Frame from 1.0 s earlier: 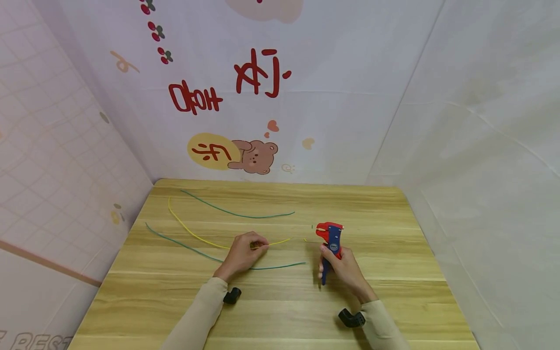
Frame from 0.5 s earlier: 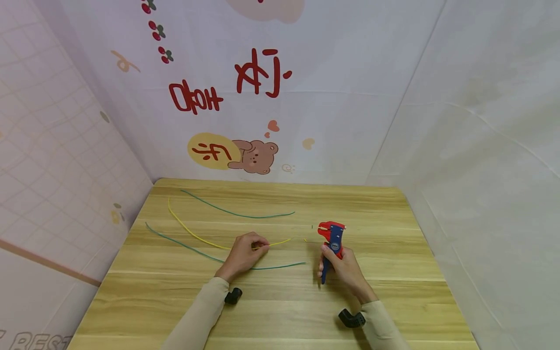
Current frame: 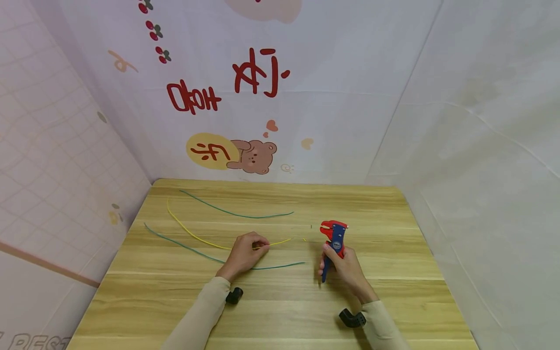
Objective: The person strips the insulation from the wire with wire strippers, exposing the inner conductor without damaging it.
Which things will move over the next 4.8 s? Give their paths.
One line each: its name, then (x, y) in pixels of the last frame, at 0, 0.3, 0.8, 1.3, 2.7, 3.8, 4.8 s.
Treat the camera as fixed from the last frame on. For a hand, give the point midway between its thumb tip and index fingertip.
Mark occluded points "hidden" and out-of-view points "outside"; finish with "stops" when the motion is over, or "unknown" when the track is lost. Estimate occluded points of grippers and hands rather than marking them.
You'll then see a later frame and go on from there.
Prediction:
left hand: (269, 249) (269, 249) (272, 249) (272, 249) (268, 228) (265, 217) (265, 221)

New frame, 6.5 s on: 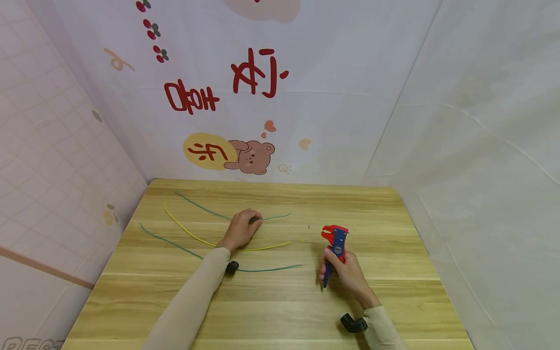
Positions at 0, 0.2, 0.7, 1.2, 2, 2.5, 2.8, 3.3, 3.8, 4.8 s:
red and blue wire stripper: (336, 251) (336, 251) (337, 250) (337, 250) (336, 249) (336, 247) (335, 245) (332, 242) (332, 239) (329, 236)
green wire: (230, 219) (231, 219) (233, 220) (233, 222) (236, 223) (236, 224) (236, 225) (236, 226) (238, 226) (241, 224)
right hand: (325, 256) (326, 256) (326, 256) (325, 257) (325, 256) (325, 254) (324, 252) (320, 249) (319, 246) (317, 243)

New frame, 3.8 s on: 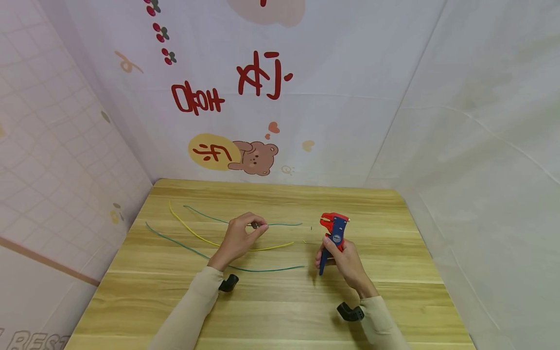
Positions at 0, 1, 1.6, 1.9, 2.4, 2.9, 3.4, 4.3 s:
red and blue wire stripper: (334, 239) (332, 235) (326, 241) (324, 242) (323, 242) (322, 244) stops
right hand: (322, 246) (320, 243) (314, 249) (314, 250) (313, 250) (311, 251) stops

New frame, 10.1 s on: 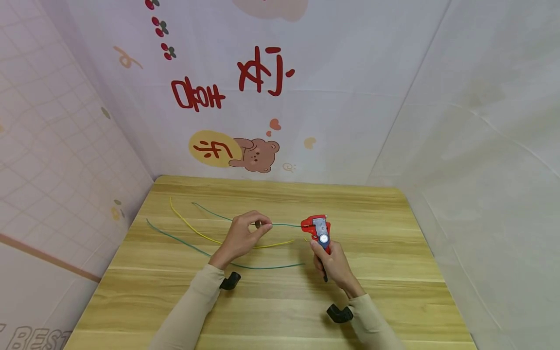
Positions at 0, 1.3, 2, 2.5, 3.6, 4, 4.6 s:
red and blue wire stripper: (323, 241) (323, 242) (329, 240) (330, 241) (336, 242) (338, 243) (342, 244)
right hand: (313, 252) (313, 253) (318, 250) (320, 250) (326, 251) (328, 252) (332, 253)

